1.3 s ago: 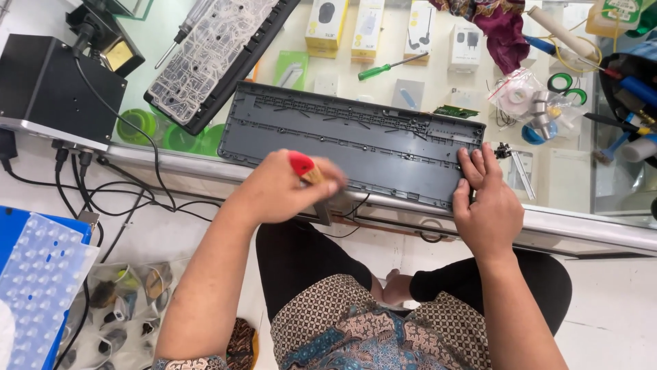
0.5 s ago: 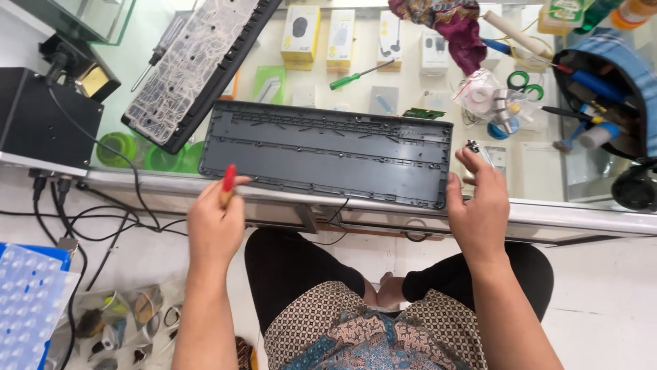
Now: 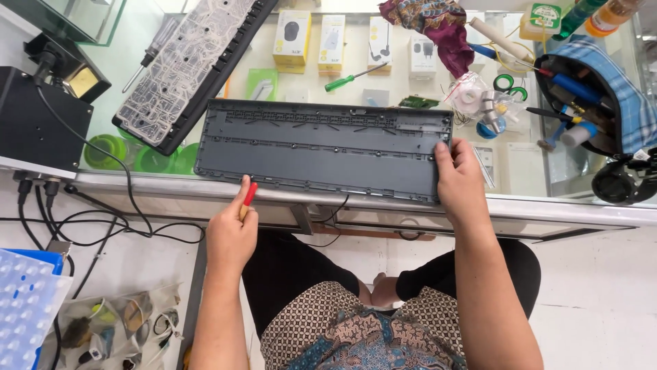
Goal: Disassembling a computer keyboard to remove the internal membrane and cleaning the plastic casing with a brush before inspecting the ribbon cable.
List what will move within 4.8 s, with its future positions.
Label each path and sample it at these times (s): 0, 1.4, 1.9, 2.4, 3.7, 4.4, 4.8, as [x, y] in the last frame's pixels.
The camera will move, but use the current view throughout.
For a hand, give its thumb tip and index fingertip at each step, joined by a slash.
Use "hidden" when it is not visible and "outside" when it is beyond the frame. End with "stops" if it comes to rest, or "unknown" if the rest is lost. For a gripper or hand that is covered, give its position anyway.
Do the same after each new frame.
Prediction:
dark grey keyboard bottom casing: [324, 150] [334, 131] [331, 131] [333, 129] [339, 133] [320, 138] [312, 123]
wooden paintbrush with red tip: [244, 209] [331, 205] [348, 199] [359, 202] [430, 205] [423, 175] [444, 187]
small orange and green circuit board: [419, 102] [454, 107] [455, 111] [439, 126] [452, 122] [424, 125] [422, 138]
black keyboard cable with white connector: [339, 209] [366, 196] [377, 191] [385, 185] hidden hidden hidden
left hand: [249, 213]/[249, 179] [348, 194]/[351, 183] [363, 194]/[365, 181] [371, 200]/[366, 188] [447, 200]/[461, 188] [441, 174]/[447, 150] [464, 182]/[471, 162]
right hand: [446, 145]/[440, 143] [473, 136]/[469, 131] [472, 137]/[468, 131] [472, 137]/[467, 129] [539, 151]/[468, 123] [452, 150]/[461, 123] [442, 155]/[456, 127]

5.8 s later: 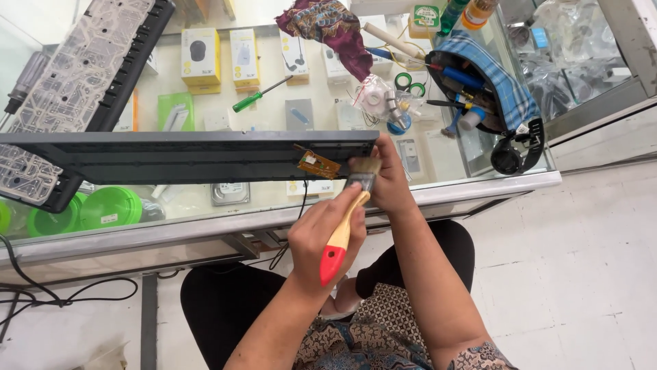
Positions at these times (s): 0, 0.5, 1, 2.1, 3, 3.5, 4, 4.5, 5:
dark grey keyboard bottom casing: [200, 157] [202, 157] [203, 159] [205, 150] [192, 163] [191, 154] [189, 155] [217, 154] [225, 148]
wooden paintbrush with red tip: [347, 218] [357, 205] [353, 208] [366, 217] [351, 216] [366, 217] [360, 222] [348, 223] [104, 202]
small orange and green circuit board: [319, 164] [320, 165] [319, 168] [316, 163] [313, 181] [311, 173] [307, 179] [317, 174] [306, 177]
black keyboard cable with white connector: [303, 203] [302, 203] [307, 189] [302, 200] [299, 209] [298, 212] [296, 215] [297, 217] [294, 223]
left hand: [362, 205]/[363, 184] [369, 188]/[363, 169] [363, 187]/[362, 171] [365, 207]/[374, 194] [368, 199]/[361, 185] [380, 200]/[375, 189] [379, 204]/[373, 197] [363, 204]/[362, 196] [112, 182]/[78, 168]
right hand: [353, 166]/[361, 147] [357, 164]/[362, 147] [356, 164]/[360, 145] [353, 165]/[358, 147] [353, 169]/[354, 150] [346, 175]/[352, 147] [346, 177]/[347, 152] [355, 173]/[358, 151] [352, 162]/[356, 148]

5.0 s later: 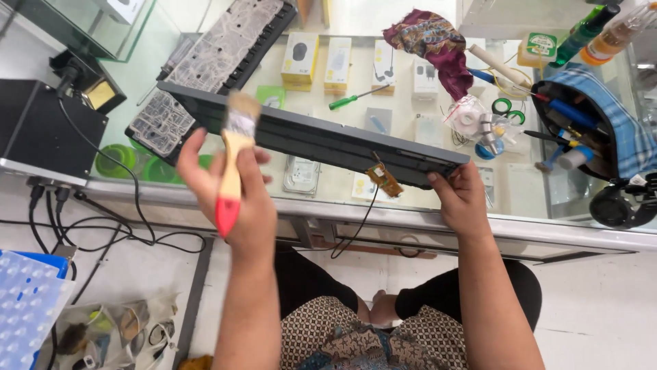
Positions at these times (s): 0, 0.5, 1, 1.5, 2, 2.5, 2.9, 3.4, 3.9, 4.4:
dark grey keyboard bottom casing: [316, 139] [310, 141] [304, 142] [325, 144] [331, 135] [361, 147] [360, 174] [345, 188] [329, 175] [305, 192]
wooden paintbrush with red tip: [235, 162] [281, 110] [397, 130] [273, 131] [166, 133] [226, 240] [318, 240] [304, 248] [290, 257] [253, 256]
small orange and green circuit board: [384, 180] [382, 180] [391, 187] [381, 178] [389, 169] [429, 168] [418, 203] [388, 243] [373, 264] [306, 287]
black keyboard cable with white connector: [362, 221] [362, 222] [357, 229] [361, 220] [365, 214] [361, 222] hidden hidden hidden [350, 248]
left hand: [245, 147]/[223, 132] [295, 99]/[284, 113] [424, 132]/[402, 138] [310, 111]/[318, 106] [193, 129]/[195, 128] [230, 228]/[242, 234] [335, 236]/[311, 201] [321, 234]/[302, 215] [308, 245]/[305, 219] [269, 247]/[283, 220]
right hand: [433, 174]/[441, 161] [431, 175]/[435, 162] [431, 176]/[436, 161] [431, 175]/[432, 160] [441, 169]/[441, 148] [473, 189]/[478, 172] [448, 246]/[462, 218] [406, 290]/[399, 260] [400, 283]/[388, 266] [382, 304]/[365, 288]

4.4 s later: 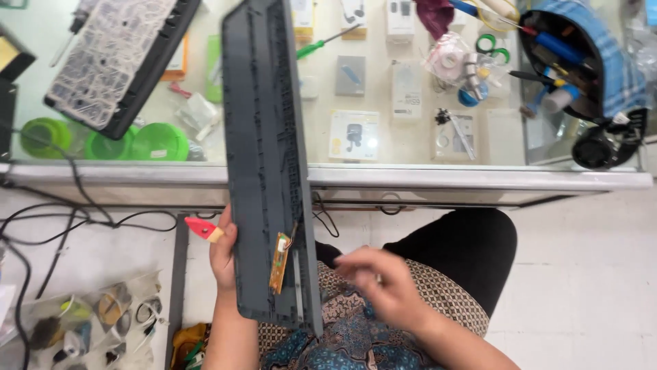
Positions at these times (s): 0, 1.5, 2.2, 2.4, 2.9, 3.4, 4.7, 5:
dark grey keyboard bottom casing: [269, 159] [294, 179] [284, 176] [281, 176] [280, 171] [277, 137] [275, 103] [275, 103]
wooden paintbrush with red tip: [217, 235] [219, 239] [216, 241] [210, 243] [210, 241] [233, 208] [290, 158] [289, 148]
small orange and green circuit board: [280, 262] [324, 273] [329, 263] [320, 262] [319, 258] [322, 207] [327, 162] [323, 161]
black keyboard cable with white connector: [324, 216] [355, 228] [353, 228] [353, 227] [344, 213] [325, 178] [329, 139] [329, 135]
left hand: [234, 224]/[247, 192] [243, 230]/[249, 199] [238, 234]/[240, 202] [234, 232]/[237, 199] [234, 228]/[233, 196] [245, 196]/[238, 172] [313, 152]/[313, 141] [321, 149]/[320, 137]
right hand: [360, 274]/[342, 259] [347, 197]/[336, 203] [350, 191]/[343, 189] [353, 190]/[346, 187] [353, 196]/[351, 173] [336, 200]/[329, 186] [333, 140]/[329, 137] [331, 140]/[327, 136]

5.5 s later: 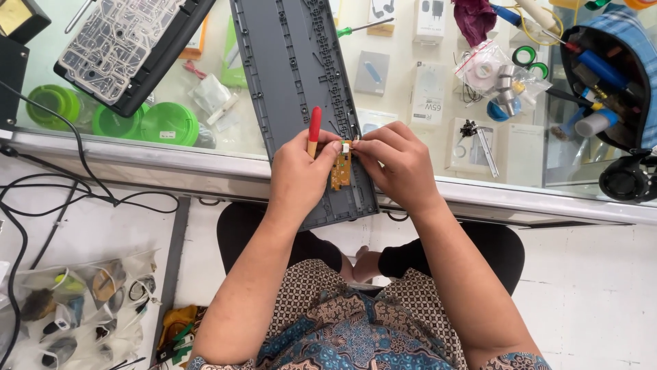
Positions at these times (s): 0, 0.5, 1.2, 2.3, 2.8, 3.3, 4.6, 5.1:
wooden paintbrush with red tip: [312, 149] [315, 148] [318, 150] [240, 156] [198, 119] [179, 100] [184, 109] [184, 109]
small orange and green circuit board: [342, 165] [340, 166] [343, 164] [284, 165] [233, 138] [239, 135] stops
left hand: [335, 144]/[338, 141] [335, 144]/[339, 143] [335, 142]/[339, 139] [274, 144]/[272, 133] [221, 124]/[217, 121] [178, 105]/[172, 101] [353, 157]/[356, 150] [347, 148]/[348, 145]
right hand: [357, 145]/[355, 148] [357, 146]/[354, 152] [358, 148]/[359, 156] [360, 152]/[357, 140] [372, 136]/[366, 121] [373, 132]/[364, 121] [368, 136]/[361, 126] [366, 136]/[359, 126]

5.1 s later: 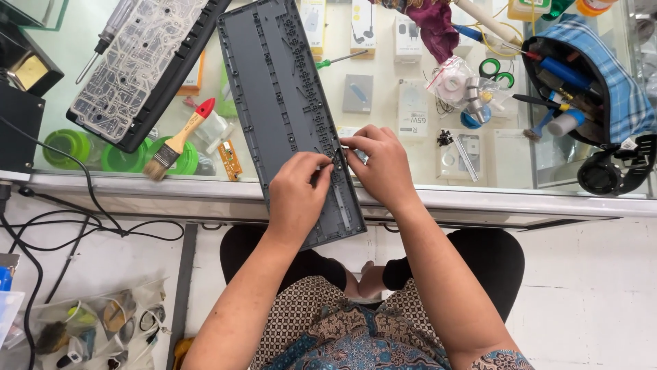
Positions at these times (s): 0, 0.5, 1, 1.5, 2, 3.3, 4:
black keyboard cable with white connector: [337, 158] [332, 161] [335, 153] [325, 158] [334, 145] [340, 153] [352, 156]
left hand: [328, 164]/[329, 161] [326, 162]/[328, 159] [325, 165]/[328, 164] [325, 165]/[324, 158] [326, 160]/[326, 152] [344, 164]/[333, 150] [339, 159]/[343, 155]
right hand: [348, 151]/[341, 143] [338, 153]/[334, 147] [337, 154]/[334, 149] [337, 144]/[341, 146] [340, 135]/[345, 140] [358, 136]/[357, 135] [362, 135]/[360, 136]

